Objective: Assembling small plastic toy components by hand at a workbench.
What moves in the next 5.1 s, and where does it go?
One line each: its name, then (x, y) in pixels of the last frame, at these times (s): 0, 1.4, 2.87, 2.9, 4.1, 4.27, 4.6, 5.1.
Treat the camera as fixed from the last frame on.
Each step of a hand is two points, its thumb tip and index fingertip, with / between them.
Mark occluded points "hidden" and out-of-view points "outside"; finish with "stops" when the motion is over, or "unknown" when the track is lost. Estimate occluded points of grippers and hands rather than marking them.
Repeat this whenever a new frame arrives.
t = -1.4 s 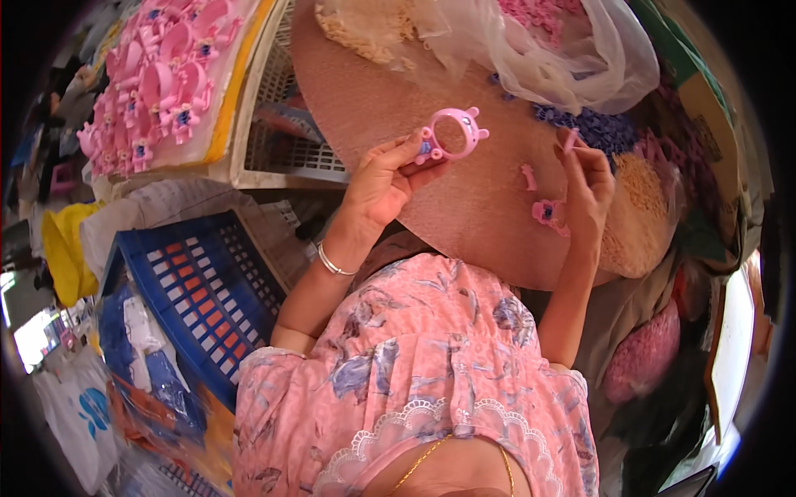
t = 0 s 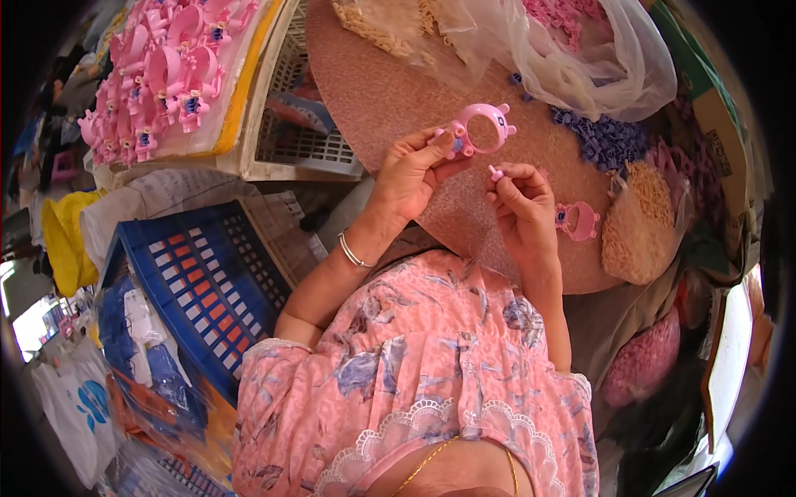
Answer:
pink bunny toy shell with blue insert: (479, 130) (464, 138) (491, 164) (491, 164) (452, 127) (240, 71) hidden hidden
small pink toy arm: (496, 174) (466, 160) hidden hidden hidden hidden hidden hidden
small pink toy arm: hidden (540, 178) (498, 176) (498, 176) hidden hidden hidden hidden
left hand: (443, 132)/(457, 130) (435, 136)/(442, 131) (473, 172)/(473, 160) (474, 173)/(474, 161) (406, 132)/(419, 120) (208, 108)/(214, 94) unknown
right hand: (503, 182)/(502, 163) (545, 178)/(555, 182) (494, 167)/(504, 159) (498, 164)/(510, 156) (576, 151)/(596, 117) (569, 144)/(577, 123) (566, 156)/(565, 147) (581, 177)/(582, 167)

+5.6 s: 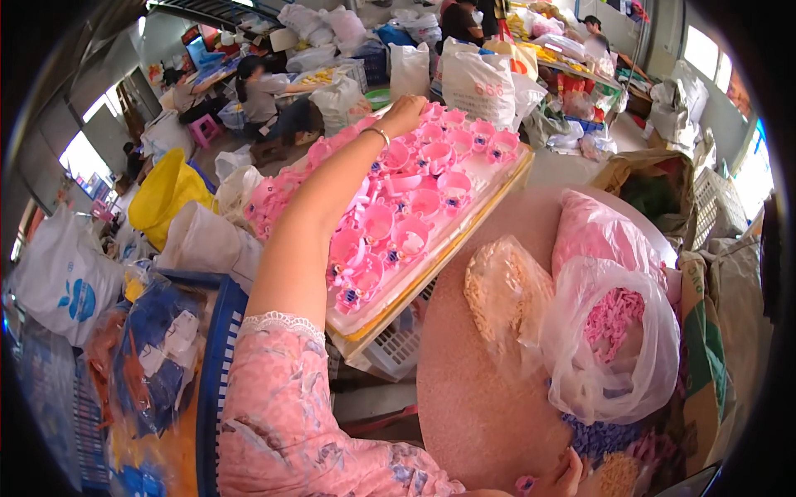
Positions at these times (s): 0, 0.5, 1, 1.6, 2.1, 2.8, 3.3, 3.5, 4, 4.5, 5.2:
pink bunny toy shell with blue insert: (527, 483) (527, 483) (527, 483) (527, 483) (515, 459) (497, 445) (493, 448) (496, 448) (505, 452) (504, 458) (500, 458)
left hand: (419, 114)/(420, 112) (419, 127)/(415, 119) (435, 74)/(441, 69) (461, 468)/(477, 465) (483, 461)/(508, 444) (467, 447)/(486, 431) (471, 451)/(487, 432) (475, 451)/(492, 433) (484, 457)/(503, 429) (484, 461)/(502, 435) (483, 463)/(500, 440)
right hand: (566, 457)/(570, 450) (563, 458)/(568, 450) (558, 482)/(561, 475) (533, 496)/(560, 494) (513, 469)/(530, 461) (561, 448)/(565, 441) (508, 340)/(505, 335) (511, 345)/(510, 343) (510, 460)/(512, 453) (504, 461)/(509, 457) (499, 463)/(505, 457)

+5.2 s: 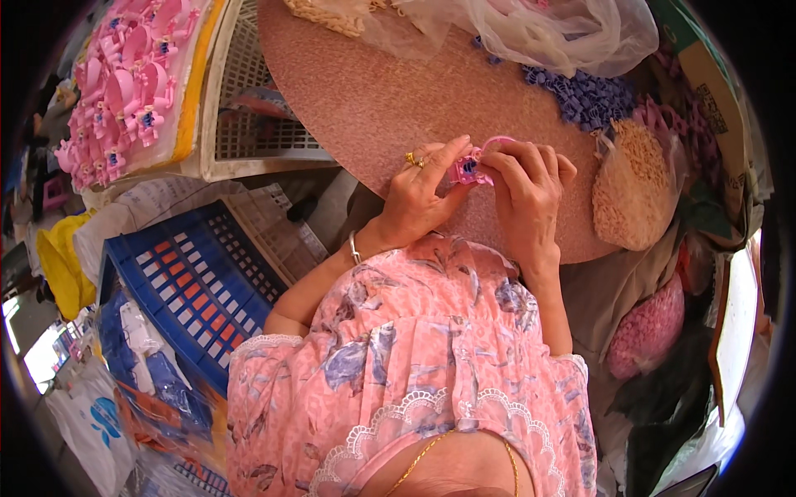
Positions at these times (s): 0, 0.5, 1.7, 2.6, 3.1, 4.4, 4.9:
pink bunny toy shell with blue insert: (483, 160) (478, 145) (448, 119) (421, 103) (429, 102) (447, 104) (414, 93)
small pink toy arm: hidden hidden hidden (497, 113) (497, 113) (469, 139) (437, 110)
left hand: (469, 180)/(466, 137) (464, 176)/(444, 129) (443, 149)/(434, 122) (421, 126)/(423, 109) (409, 104)/(423, 90) (438, 126)/(436, 91) (405, 106)/(406, 90)
right hand: (488, 170)/(490, 156) (537, 144)/(549, 119) outside (525, 114)/(521, 97) (500, 125)/(500, 104) (462, 141)/(467, 123) (505, 61)/(508, 49)

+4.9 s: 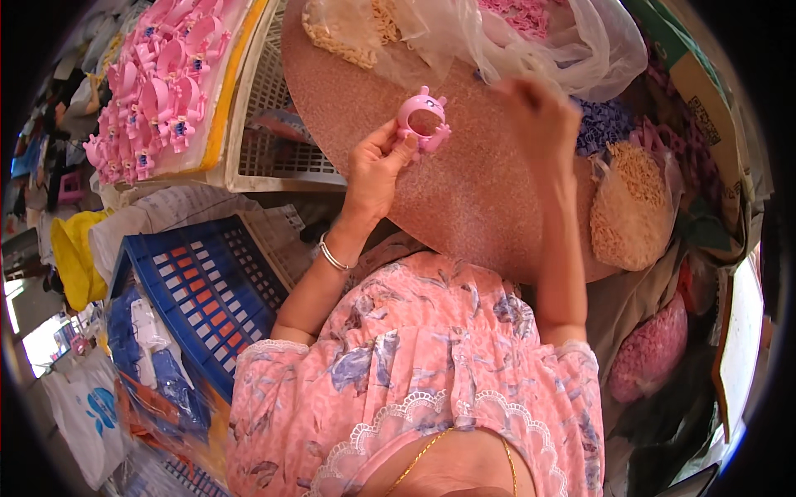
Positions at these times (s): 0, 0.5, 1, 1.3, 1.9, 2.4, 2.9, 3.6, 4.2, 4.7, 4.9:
pink bunny toy shell with blue insert: (423, 122) (422, 125) (414, 125) (414, 126) (432, 126) (429, 125) (429, 125) (484, 153) (480, 150) (487, 150) (488, 152)
small pink toy arm: (439, 138) (438, 141) (429, 142) (431, 144) (447, 140) (451, 140) (451, 135) (473, 156) (493, 175) hidden hidden
small pink toy arm: hidden hidden hidden (501, 135) (493, 136) (431, 238) (456, 216) (500, 177) (530, 175) (483, 179) (494, 176)
left hand: (414, 134)/(416, 119) (416, 139)/(415, 119) (409, 137)/(409, 122) (410, 140)/(409, 123) (426, 140)/(429, 121) (435, 150)/(425, 128) (430, 147)/(419, 124) (473, 174)/(474, 142) (466, 167)/(467, 140) (471, 176)/(473, 145) (472, 176)/(476, 144)
right hand: (507, 91)/(510, 80) (512, 26)/(509, 16) (494, 122)/(496, 110) (502, 139)/(510, 120) (503, 125)/(492, 123) (480, 179)/(479, 173) (455, 238)/(452, 229) (503, 185)/(512, 161) (532, 175)/(533, 153) (494, 181)/(492, 166) (488, 184)/(499, 171)

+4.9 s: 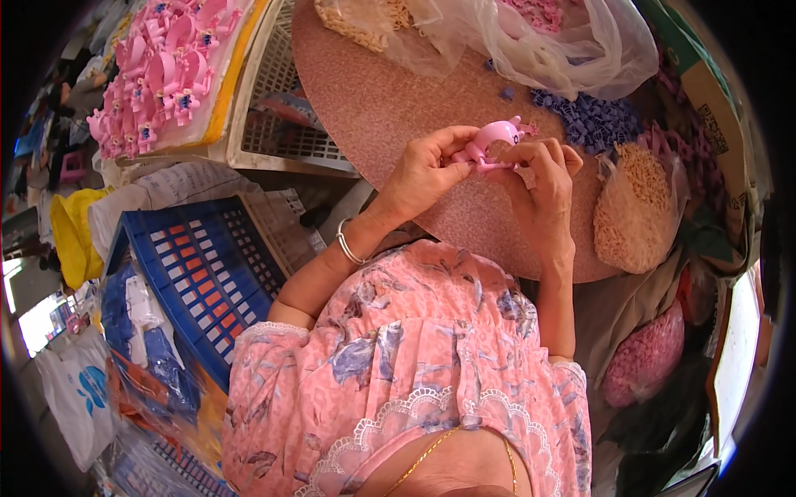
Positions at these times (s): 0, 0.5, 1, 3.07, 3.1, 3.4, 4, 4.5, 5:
pink bunny toy shell with blue insert: (493, 142) (488, 155) (389, 81) hidden hidden hidden hidden hidden hidden
small pink toy arm: (498, 165) (489, 175) (414, 93) hidden hidden hidden hidden hidden hidden
left hand: (475, 165)/(480, 134) (468, 174)/(473, 141) (356, 96)/(387, 72) (467, 165)/(481, 148) (472, 175)/(486, 159) (482, 190)/(489, 176) stops
right hand: (491, 172)/(502, 160) (484, 170)/(493, 160) (535, 144)/(536, 132) (524, 166)/(523, 144) (530, 161)/(530, 138) (521, 131)/(519, 107) (699, 176)/(702, 177) (635, 138)/(645, 112) (643, 129)/(649, 112)

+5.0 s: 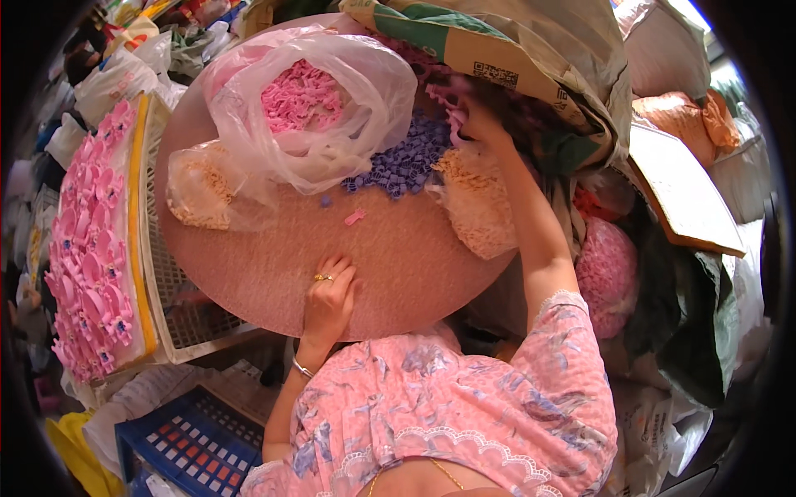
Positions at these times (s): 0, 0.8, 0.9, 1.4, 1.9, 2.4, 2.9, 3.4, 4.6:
empty pink bunny toy shell: hidden (318, 233) (318, 233) (297, 234) (298, 239) (285, 225) stops
empty pink bunny toy shell: hidden (346, 259) (346, 259) (346, 259) (343, 251) (300, 265) (298, 271) stops
empty pink bunny toy shell: hidden (378, 254) (398, 233) (403, 225) (408, 217) (412, 209) stops
left hand: (355, 282)/(352, 269) (313, 271)/(290, 249) (303, 272)/(286, 251) (326, 276)/(309, 254) (338, 270)/(331, 252) (285, 257)/(274, 254) (283, 263)/(274, 260) (282, 264)/(273, 262) (287, 273)/(278, 265)
right hand: (458, 124)/(453, 106) (379, 259)/(359, 226) (398, 238)/(388, 208) (415, 236)/(401, 228) (399, 223)/(389, 211) (422, 140)/(415, 127) (445, 111)/(451, 105) (446, 108)/(452, 103) (420, 107)/(425, 100)

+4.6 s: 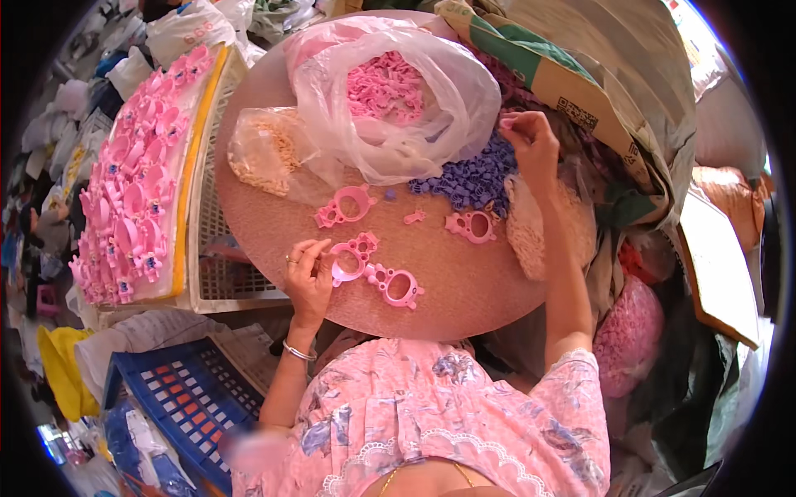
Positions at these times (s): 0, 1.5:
left hand: (334, 253)/(328, 243) (356, 240)/(351, 223)
right hand: (502, 128)/(508, 123) (384, 219)/(371, 206)

